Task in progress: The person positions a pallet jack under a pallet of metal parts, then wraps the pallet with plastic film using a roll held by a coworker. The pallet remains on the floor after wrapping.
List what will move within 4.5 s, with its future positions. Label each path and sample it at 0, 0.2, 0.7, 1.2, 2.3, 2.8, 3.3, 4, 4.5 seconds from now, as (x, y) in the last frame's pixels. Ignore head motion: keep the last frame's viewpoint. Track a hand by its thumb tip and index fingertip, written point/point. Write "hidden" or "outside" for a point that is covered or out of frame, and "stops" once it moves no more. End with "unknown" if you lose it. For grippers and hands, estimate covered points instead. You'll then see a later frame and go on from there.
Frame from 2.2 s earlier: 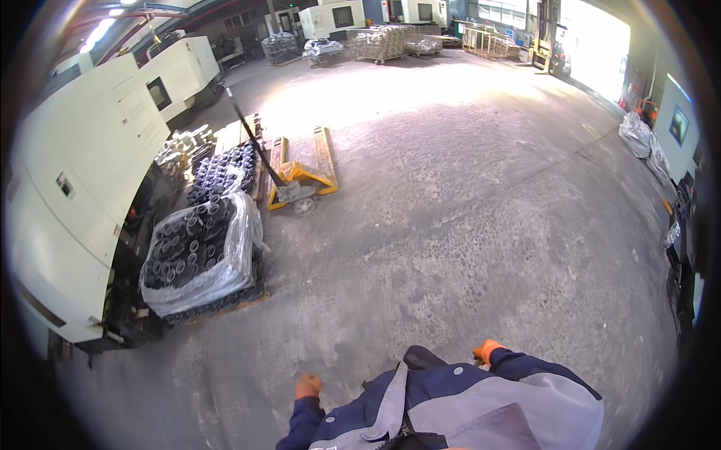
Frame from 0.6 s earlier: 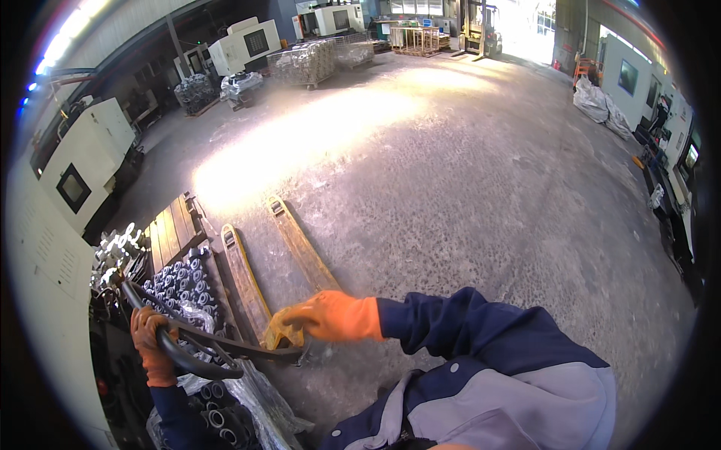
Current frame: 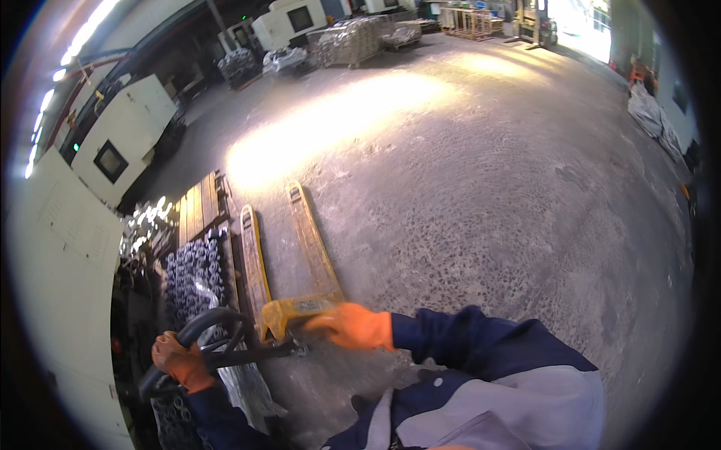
yellow pallet jack: (286, 313) (289, 310) (297, 317) (308, 336) (392, 399) (431, 437) outside outside outside
left hand: (186, 344)/(176, 339) (256, 383)/(241, 382) (376, 419)/(364, 422) (459, 449)/(457, 448) outside unknown
right hand: (325, 340)/(306, 326) (286, 374)/(251, 350) (388, 415)/(381, 410) (467, 441)/(464, 437) outside unknown

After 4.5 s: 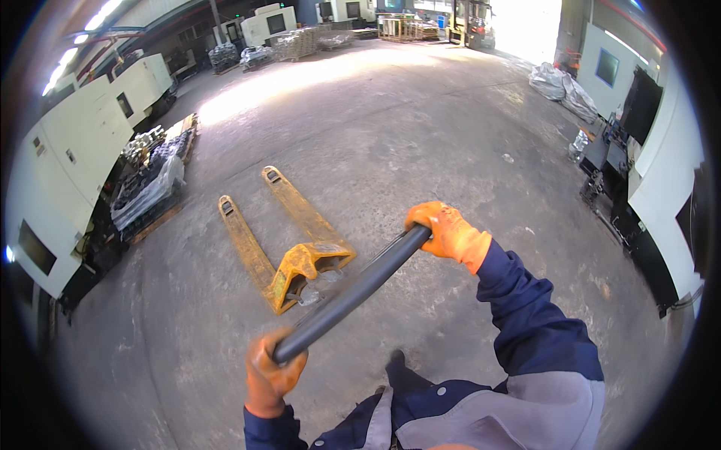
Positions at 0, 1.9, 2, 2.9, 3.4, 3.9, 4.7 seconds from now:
yellow pallet jack: (300, 259) (400, 434) (407, 430) (542, 270) (527, 192) (493, 146) (425, 99)
left hand: (305, 352)/(295, 339) (330, 300)/(324, 275) (350, 287)/(344, 261) (497, 164)/(493, 150) (507, 119)/(502, 109) (468, 81)/(463, 73) (426, 57)/(422, 49)
right hand: (416, 238)/(409, 226) outside outside (613, 235)/(617, 221) (587, 155)/(588, 143) (538, 96)/(535, 85) (436, 46)/(430, 41)

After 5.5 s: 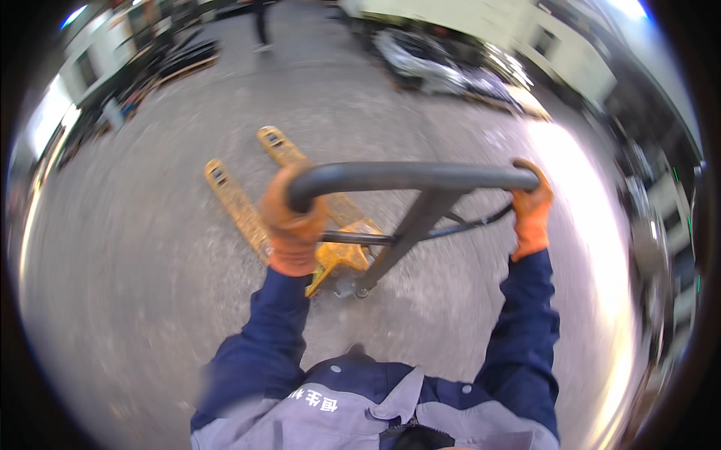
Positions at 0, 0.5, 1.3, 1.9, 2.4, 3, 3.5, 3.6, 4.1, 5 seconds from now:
yellow pallet jack: (340, 254) (349, 147) (255, 82) (209, 70) (171, 76) (162, 69) (162, 66) (160, 65) (156, 63) (154, 63)
left hand: (311, 185)/(299, 166) (313, 107)/(302, 92) (208, 81)/(199, 75) (154, 85)/(150, 84) (149, 71)/(144, 71) (145, 63)/(141, 63) (151, 54)/(147, 53) (148, 54)/(144, 53) (145, 52)/(142, 52) (138, 52)/(136, 53)
right hand: (511, 183)/(515, 163) (435, 75)/(428, 65) (280, 39)/(276, 31) (224, 39)/(221, 34) (209, 38)/(206, 33) (193, 35)/(192, 32) (192, 30)/(192, 29) (189, 31)/(189, 30) (182, 32)/(184, 32) (175, 31)/(175, 30)

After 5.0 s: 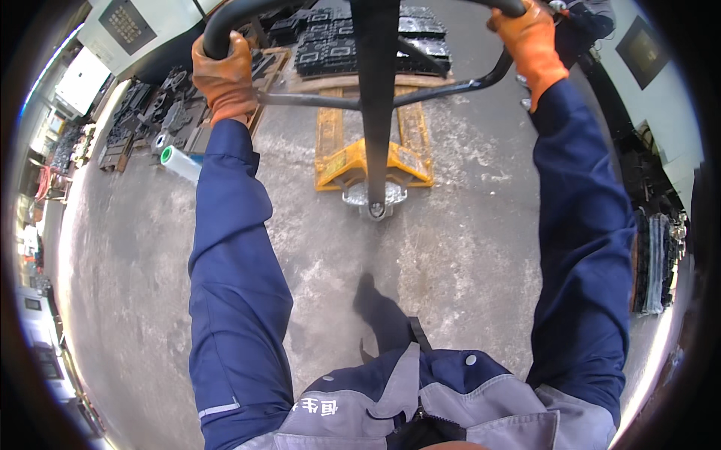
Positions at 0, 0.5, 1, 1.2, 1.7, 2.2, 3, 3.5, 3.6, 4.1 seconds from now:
yellow pallet jack: (370, 157) (334, 144) (327, 128) (322, 124) (333, 100) (365, 81) (334, 92) (382, 130) (381, 129) (329, 98)
left hand: (237, 34)/(223, 36) (249, 44)/(246, 43) (258, 35)/(266, 35) (253, 44)/(261, 50) (255, 66)/(265, 67) (268, 100)/(254, 88) (256, 31)/(221, 7) (274, 33)/(276, 12) (278, 24)/(282, 4) (290, 7)/(287, 1)
right hand: (498, 18)/(504, 15) (519, 56)/(503, 56) (495, 88)/(479, 88) (502, 97)/(484, 105) (501, 104)/(490, 103) (512, 135)/(513, 131) (513, 110)/(483, 92) (446, 88)/(409, 89) (430, 90)/(404, 91) (427, 21)/(441, 56)

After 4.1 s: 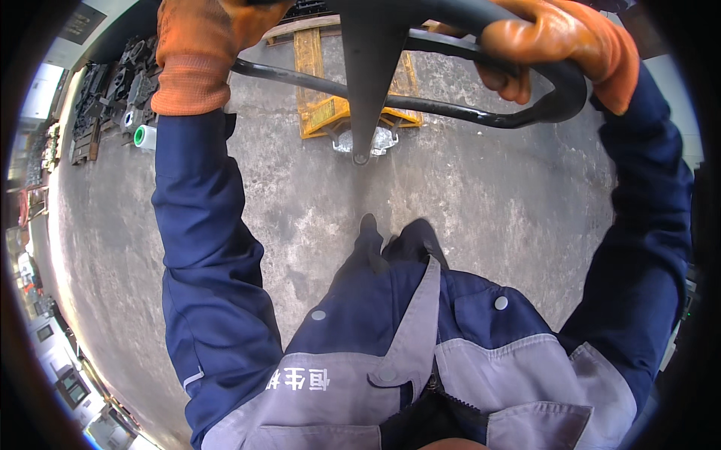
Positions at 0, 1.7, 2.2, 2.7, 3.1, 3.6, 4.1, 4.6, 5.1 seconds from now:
yellow pallet jack: (351, 112) (373, 111) (394, 231) (378, 267) (370, 334) (348, 362) (343, 281) (362, 230) (352, 139)
left hand: outside (276, 220)/(261, 214) (358, 354)/(353, 348) (346, 364)/(345, 357) (344, 389)/(340, 386) (300, 368)/(293, 377) (251, 222)/(242, 207) (208, 201)/(197, 192) (216, 149)/(190, 130)
right hand: (484, 41)/(479, 66) (471, 276)/(471, 256) (438, 351)/(439, 332) (411, 361)/(413, 346) (407, 389)/(409, 376) (448, 360)/(449, 349) (557, 224)/(572, 211) (537, 200)/(540, 189) (536, 156)/(541, 152)

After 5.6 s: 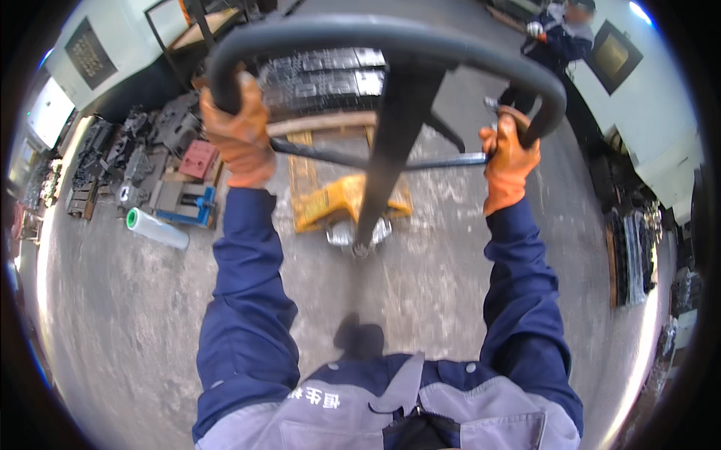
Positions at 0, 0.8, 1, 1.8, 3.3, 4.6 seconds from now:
yellow pallet jack: (351, 195) (380, 204) (423, 201) (481, 230) (486, 225) (488, 288)
left hand: (249, 78)/(239, 74) (245, 96)/(213, 51) (282, 100)/(296, 52) (391, 443)/(378, 440) (480, 390)/(475, 390) (478, 394)/(483, 396)
right hand: (503, 119)/(502, 113) (510, 129)/(532, 107) (506, 109)/(511, 67) (491, 388)/(489, 388) (519, 335)/(518, 336) (540, 318)/(545, 317)

